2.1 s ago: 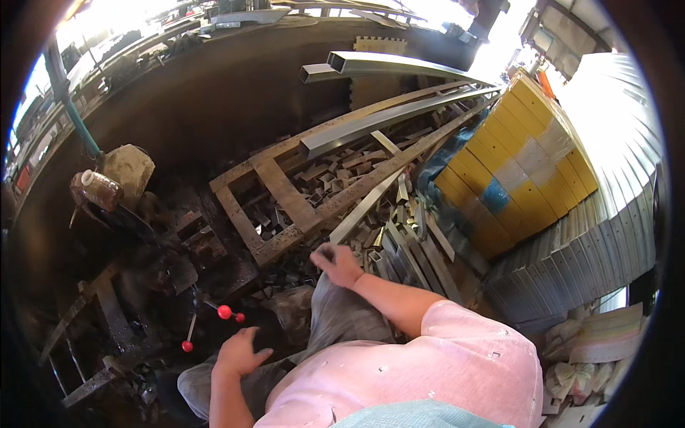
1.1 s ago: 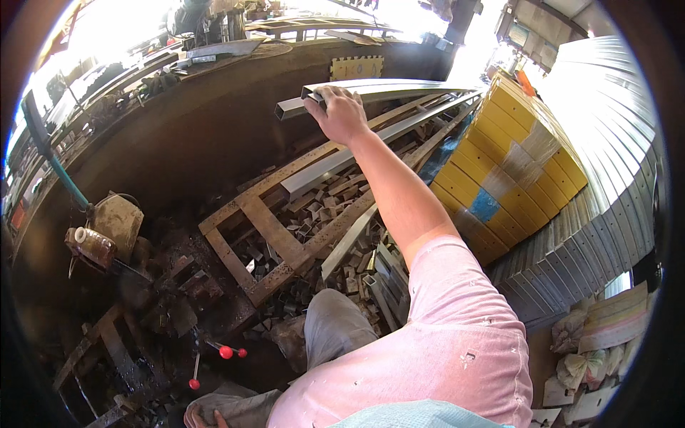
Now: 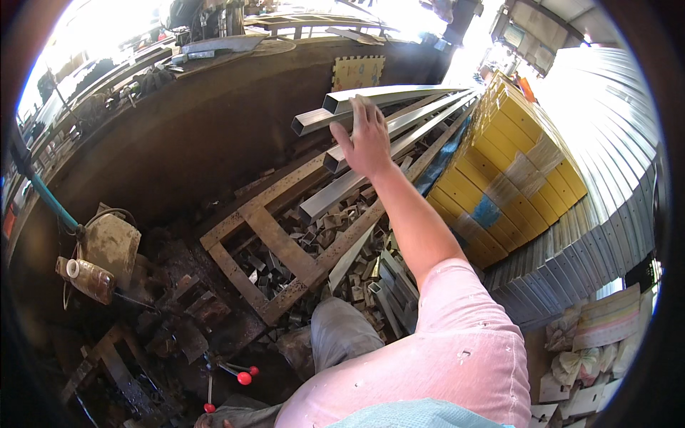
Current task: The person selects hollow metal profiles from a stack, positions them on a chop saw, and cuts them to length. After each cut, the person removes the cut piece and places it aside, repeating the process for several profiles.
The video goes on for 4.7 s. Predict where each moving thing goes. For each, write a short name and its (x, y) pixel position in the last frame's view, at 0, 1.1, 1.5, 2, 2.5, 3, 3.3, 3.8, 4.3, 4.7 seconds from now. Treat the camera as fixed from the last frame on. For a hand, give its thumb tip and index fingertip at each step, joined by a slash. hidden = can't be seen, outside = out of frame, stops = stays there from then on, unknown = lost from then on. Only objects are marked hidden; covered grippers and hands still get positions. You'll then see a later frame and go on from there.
silver square metal tube: (394, 93) (415, 110) (423, 119) (428, 125) (431, 126) (429, 128) (418, 124) (424, 127) (426, 117) (423, 128)
left hand: (226, 419)/(208, 415) (227, 417)/(210, 414) (230, 419)/(213, 416) (231, 421)/(213, 417) (232, 419)/(214, 417) (234, 419)/(216, 420) (232, 424)/(212, 421) (232, 426)/(212, 422) (263, 400)/(248, 391) (302, 263)/(286, 251)
right hand: (330, 126)/(347, 98) (348, 137)/(356, 121) (360, 154)/(363, 131) (366, 155)/(367, 133) (370, 152)/(372, 136) (361, 161)/(374, 155) (355, 158)/(366, 154) (362, 151)/(369, 143) (369, 131)/(377, 124) (372, 146)/(372, 139)

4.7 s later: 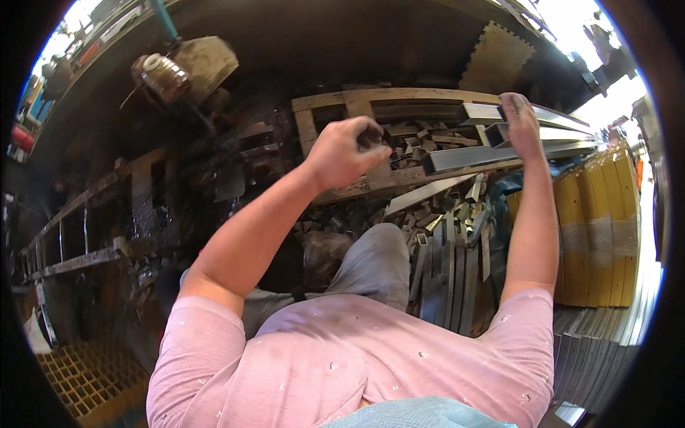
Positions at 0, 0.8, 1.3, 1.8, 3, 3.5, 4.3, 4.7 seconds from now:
silver square metal tube: (551, 116) (546, 122) (548, 125) (551, 131) (557, 128) (543, 127) (464, 133) (433, 140)
silver square metal tube: (490, 112) (518, 110) (509, 99) (510, 92) stops
silver square metal tube: (503, 154) (503, 154) (503, 154) (503, 154) (503, 154) (503, 154) (525, 182) (507, 138)
left hand: (387, 154)/(377, 137) (458, 120)/(451, 102) (459, 95)/(440, 88) (452, 69)/(446, 81) (509, 124)/(489, 120) (495, 124)/(490, 131) (385, 129)/(381, 137) (322, 147)/(325, 156)
right hand: (501, 97)/(502, 95) (485, 118)/(493, 113) (485, 124)/(494, 118) (488, 128)/(495, 124) (525, 125)/(535, 98) (528, 138)/(529, 112) (494, 200)/(461, 189) (496, 177)/(470, 169)

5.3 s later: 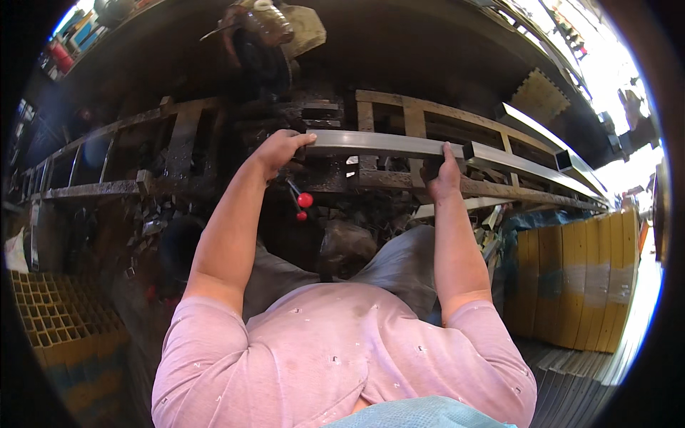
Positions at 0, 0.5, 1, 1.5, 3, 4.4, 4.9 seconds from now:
silver square metal tube: (428, 148) (406, 118) (389, 117) (382, 117) (379, 117) (387, 122) (319, 115)
left hand: (312, 136)/(308, 142) (269, 172)/(258, 171) (272, 191)/(256, 183) (267, 198)/(247, 189) (322, 206)/(308, 188) (253, 169)/(259, 178) (251, 176)/(265, 185)
right hand: (448, 141)/(436, 145) (426, 117)/(417, 125) (410, 118)/(405, 128) (390, 117)/(399, 129) (375, 123)/(398, 114) (373, 124)/(394, 113) (299, 215)/(315, 204)

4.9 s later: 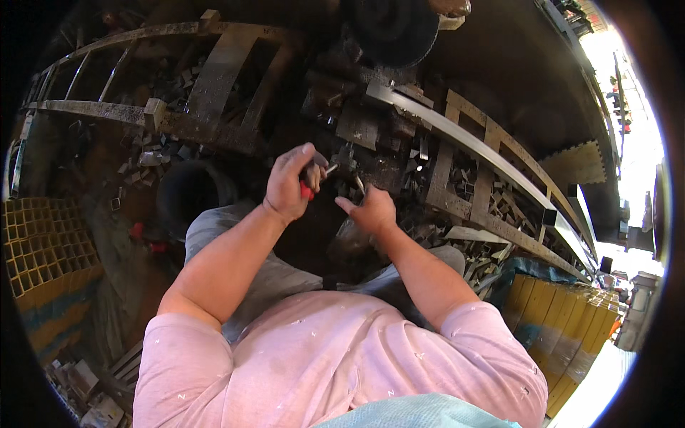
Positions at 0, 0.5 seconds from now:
left hand: (312, 152)/(325, 167) (373, 203)/(362, 188)
right hand: (340, 202)/(358, 193) (355, 200)/(362, 191)

